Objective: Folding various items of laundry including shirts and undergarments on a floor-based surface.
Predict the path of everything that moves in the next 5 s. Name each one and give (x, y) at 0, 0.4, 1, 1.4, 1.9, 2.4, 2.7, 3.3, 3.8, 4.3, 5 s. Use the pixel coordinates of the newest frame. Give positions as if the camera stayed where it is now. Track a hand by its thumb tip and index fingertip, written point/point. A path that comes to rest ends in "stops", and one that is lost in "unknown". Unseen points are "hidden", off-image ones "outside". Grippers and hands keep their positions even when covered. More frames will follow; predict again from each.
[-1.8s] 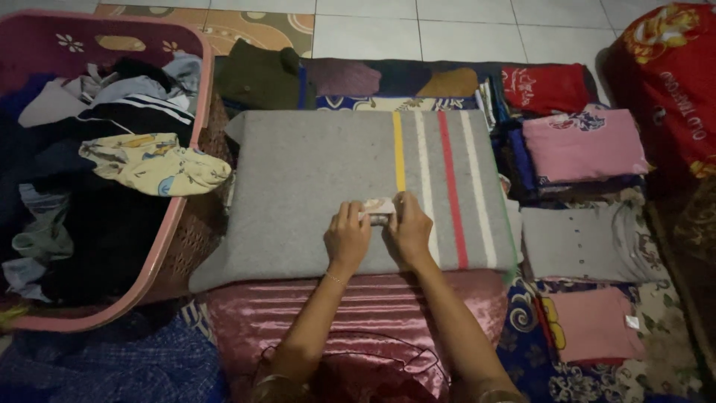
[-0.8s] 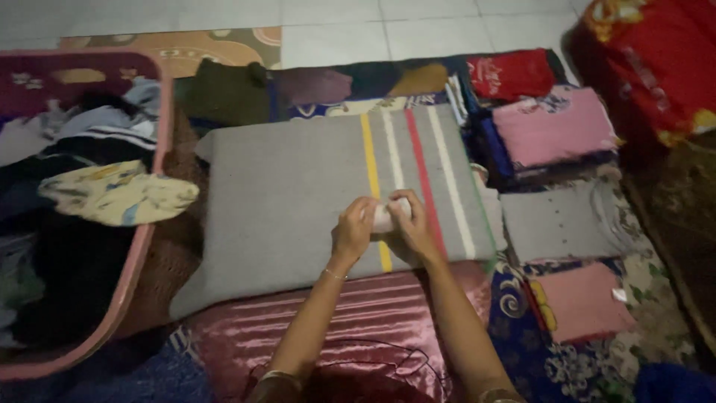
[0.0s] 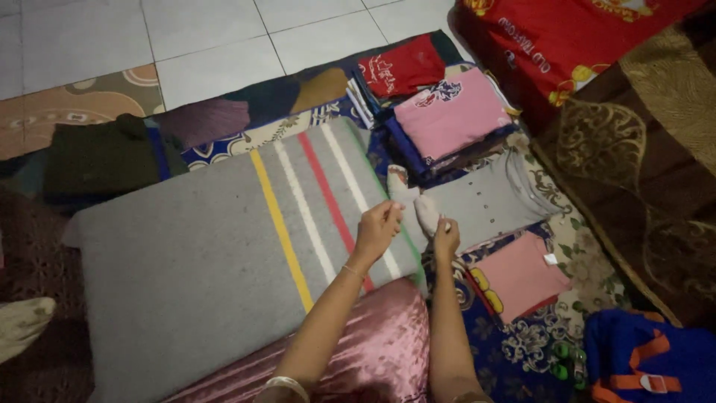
small pale grey undergarment: (427, 214) (429, 209) (414, 223) stops
yellow printed underwear: (20, 325) (20, 325) (20, 325) outside (112, 294) (243, 267) (220, 179) (242, 232) (247, 248) (244, 268) (252, 253)
left hand: (398, 205)/(404, 207) (389, 201)/(396, 206) (95, 304)/(109, 301) (73, 315)/(45, 308) (112, 312)/(73, 285) (168, 291)/(173, 271) (134, 255)/(135, 244) (130, 295)/(124, 286) (174, 313)/(156, 309) (205, 314)/(197, 287) (203, 299)/(196, 297)
right hand: (442, 215)/(445, 219) (442, 202)/(453, 200) (177, 296)/(171, 291) (1, 323)/outside (135, 292)/(120, 286) (263, 222)/(258, 215) (292, 201)/(279, 199) (287, 225)/(288, 210) (195, 189)/(179, 172) (245, 280)/(233, 254) (273, 277)/(275, 272)

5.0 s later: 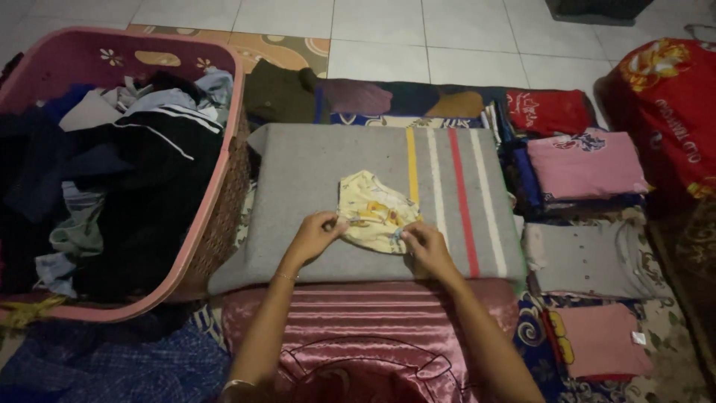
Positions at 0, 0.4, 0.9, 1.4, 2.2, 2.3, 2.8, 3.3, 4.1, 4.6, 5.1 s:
yellow printed underwear: (377, 215) (373, 215) (372, 218) (371, 227) (368, 227) (370, 229) (378, 225) (391, 229) (393, 230) (373, 214) (378, 212)
left hand: (347, 229)/(340, 226) (345, 225)/(335, 231) (344, 216)/(324, 185) (338, 216)/(340, 209) (347, 228)/(325, 205) (348, 235)/(319, 218) (356, 220)/(347, 206) (373, 236)/(374, 212) (376, 230)/(381, 218) (370, 230)/(368, 214) (368, 229)/(382, 203)
right hand: (403, 236)/(404, 234) (399, 233)/(406, 232) (407, 213)/(411, 195) (416, 216)/(410, 209) (392, 216)/(398, 198) (394, 217)/(411, 200) (393, 223)/(399, 219) (399, 226)/(408, 212) (400, 227)/(405, 218) (393, 242)/(390, 215) (367, 244)/(357, 225)

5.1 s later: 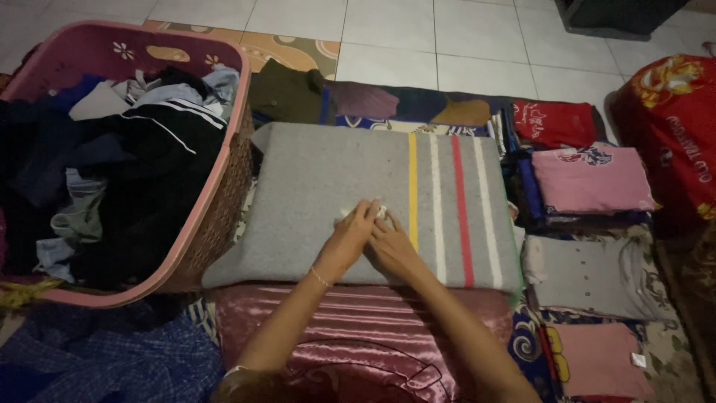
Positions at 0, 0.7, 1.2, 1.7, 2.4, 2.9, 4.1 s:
yellow printed underwear: (375, 213) (373, 226) (375, 238) (384, 245) (388, 243) (392, 238) (374, 224)
left hand: (364, 230)/(379, 204) (357, 223)/(355, 225) (365, 238)/(356, 232) (378, 240)/(370, 237) (382, 246)/(388, 234) (373, 246)/(386, 227) (360, 249)/(379, 220)
right hand: (363, 245)/(354, 225) (384, 234)/(387, 216) (397, 238)/(394, 222) (389, 240)/(392, 231) (401, 240)/(403, 223) (407, 263)/(404, 252) (401, 249)/(390, 236)

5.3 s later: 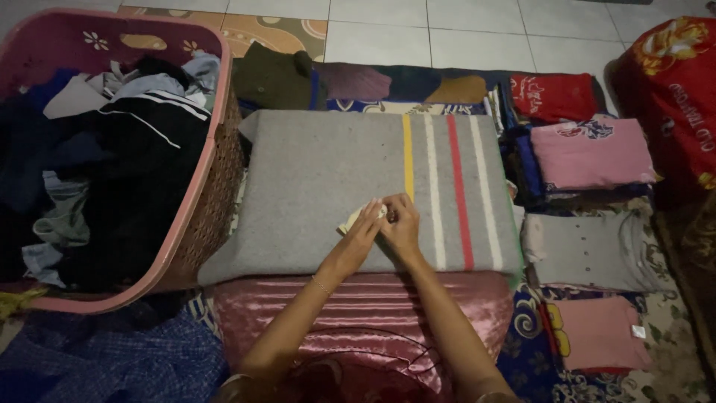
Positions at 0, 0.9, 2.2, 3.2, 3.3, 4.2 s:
yellow printed underwear: (360, 218) (370, 216) (397, 208) (512, 227) (512, 226) hidden
left hand: (366, 234)/(383, 213) (369, 237)/(371, 224) (366, 191)/(371, 199) (525, 191)/(523, 191) (520, 188)/(519, 190) (158, 207)/(150, 210)
right hand: (380, 213)/(383, 203) (382, 213)/(390, 209) (419, 189)/(412, 194) (518, 235)/(527, 244) (520, 234)/(530, 243) (195, 190)/(188, 184)

